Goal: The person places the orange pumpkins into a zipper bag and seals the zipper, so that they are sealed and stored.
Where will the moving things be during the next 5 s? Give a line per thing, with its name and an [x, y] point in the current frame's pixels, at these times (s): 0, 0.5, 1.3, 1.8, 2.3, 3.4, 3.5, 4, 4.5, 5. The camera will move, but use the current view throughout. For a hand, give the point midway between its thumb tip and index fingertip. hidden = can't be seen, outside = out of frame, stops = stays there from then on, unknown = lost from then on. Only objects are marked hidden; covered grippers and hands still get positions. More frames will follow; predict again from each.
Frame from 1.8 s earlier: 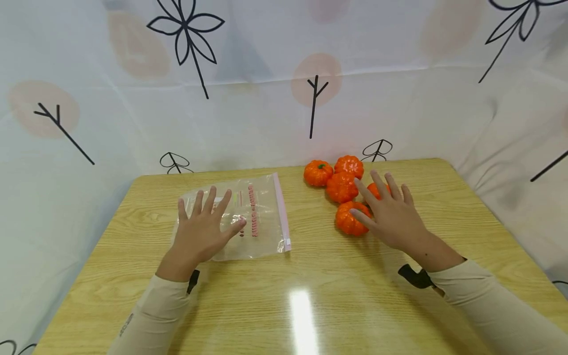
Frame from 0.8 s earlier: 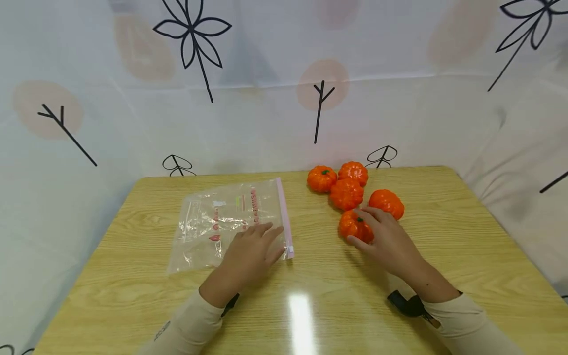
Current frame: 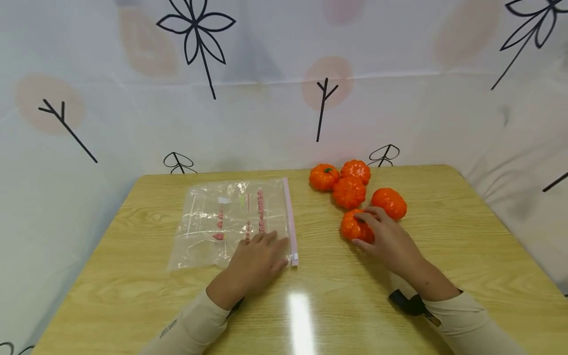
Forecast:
clear plastic zipper bag: [235, 224] [238, 227] [239, 228] [239, 229] [239, 236] [241, 244] stops
small orange pumpkin: [358, 226] [356, 227] [353, 230] [351, 232] [351, 236] [345, 238] stops
left hand: [296, 250] [300, 260] [299, 268] [301, 268] [300, 272] [307, 271] [307, 272] [306, 277] [297, 274] [293, 278]
right hand: [364, 230] [363, 231] [359, 233] [355, 236] [355, 240] [349, 242] stops

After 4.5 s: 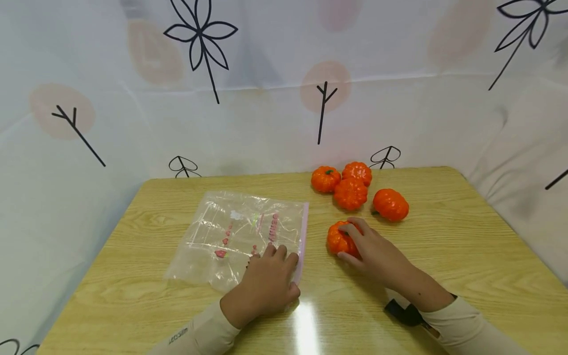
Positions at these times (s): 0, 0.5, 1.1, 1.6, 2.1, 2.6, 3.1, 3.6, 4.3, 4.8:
small orange pumpkin: [344, 240] [343, 240] [329, 236] [321, 226] [319, 229] [317, 231] [316, 231] [315, 230] [308, 234] [306, 236]
left hand: [299, 275] [295, 278] [294, 275] [295, 271] [296, 270] [298, 268] [302, 265] [306, 267] [310, 270] [312, 272]
right hand: [348, 243] [348, 244] [331, 236] [325, 227] [322, 231] [320, 234] [320, 233] [320, 230] [316, 235] [316, 236]

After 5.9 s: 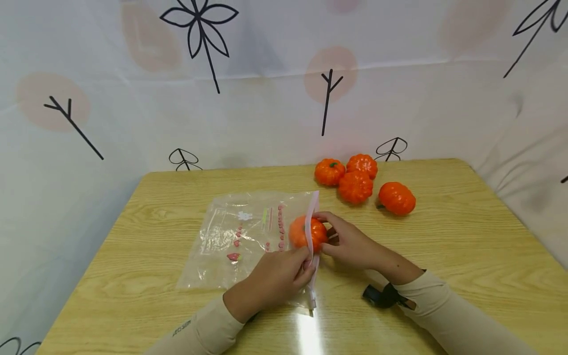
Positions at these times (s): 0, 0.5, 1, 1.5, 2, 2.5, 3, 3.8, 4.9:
small orange pumpkin: [308, 233] [306, 232] [302, 232] [298, 232] [293, 232] [287, 231] stops
right hand: [323, 232] [327, 235] [324, 236] [321, 236] [319, 238] [318, 240] [318, 241] [352, 205] [387, 194]

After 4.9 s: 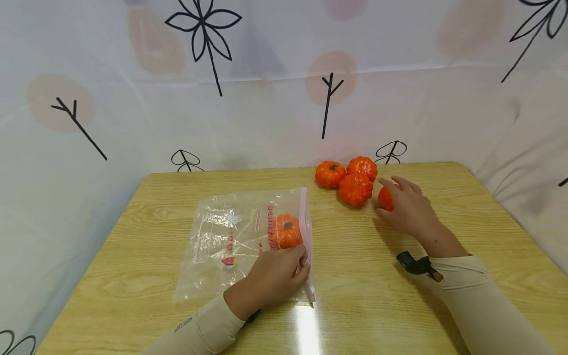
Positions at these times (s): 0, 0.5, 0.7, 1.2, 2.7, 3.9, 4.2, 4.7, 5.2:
small orange pumpkin: [395, 199] [395, 200] [395, 200] [394, 201] [359, 210] [338, 215] [335, 216] [330, 221] [326, 227]
right hand: [387, 196] [390, 200] [392, 201] [393, 202] [360, 206] [344, 208] [343, 209] [339, 216] [337, 222]

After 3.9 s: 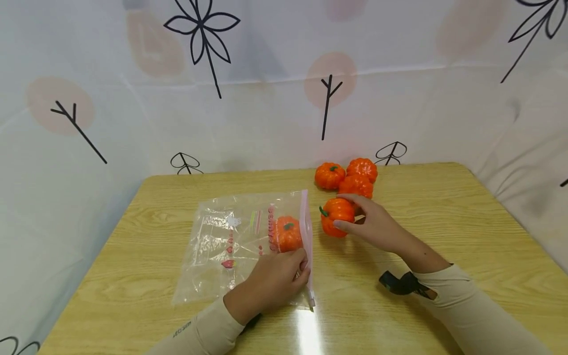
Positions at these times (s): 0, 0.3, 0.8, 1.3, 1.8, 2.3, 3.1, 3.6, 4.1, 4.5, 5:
small orange pumpkin: [338, 217] [335, 218] [331, 223] [326, 229] [325, 231] [322, 233] [317, 235] [315, 235] [313, 235] [312, 236] [308, 237]
right hand: [344, 210] [344, 211] [340, 217] [337, 224] [336, 227] [334, 229] [330, 234] [328, 236] [327, 234] [330, 232] [326, 235]

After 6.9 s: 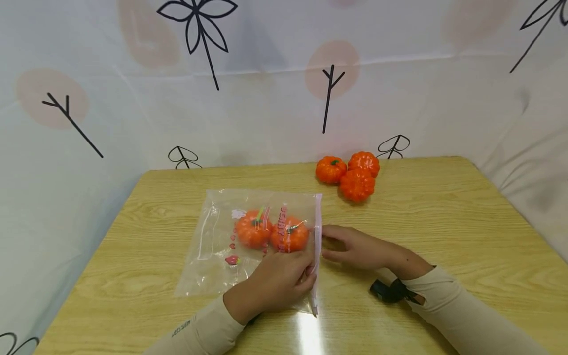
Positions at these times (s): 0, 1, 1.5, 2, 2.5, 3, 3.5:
small orange pumpkin: [358, 184] [358, 184] [358, 184] [356, 185] [364, 187] [373, 190] [377, 197]
left hand: [324, 259] [316, 279] stops
right hand: [322, 244] [342, 213] [353, 194] [354, 191] [364, 193] [376, 192] [377, 197]

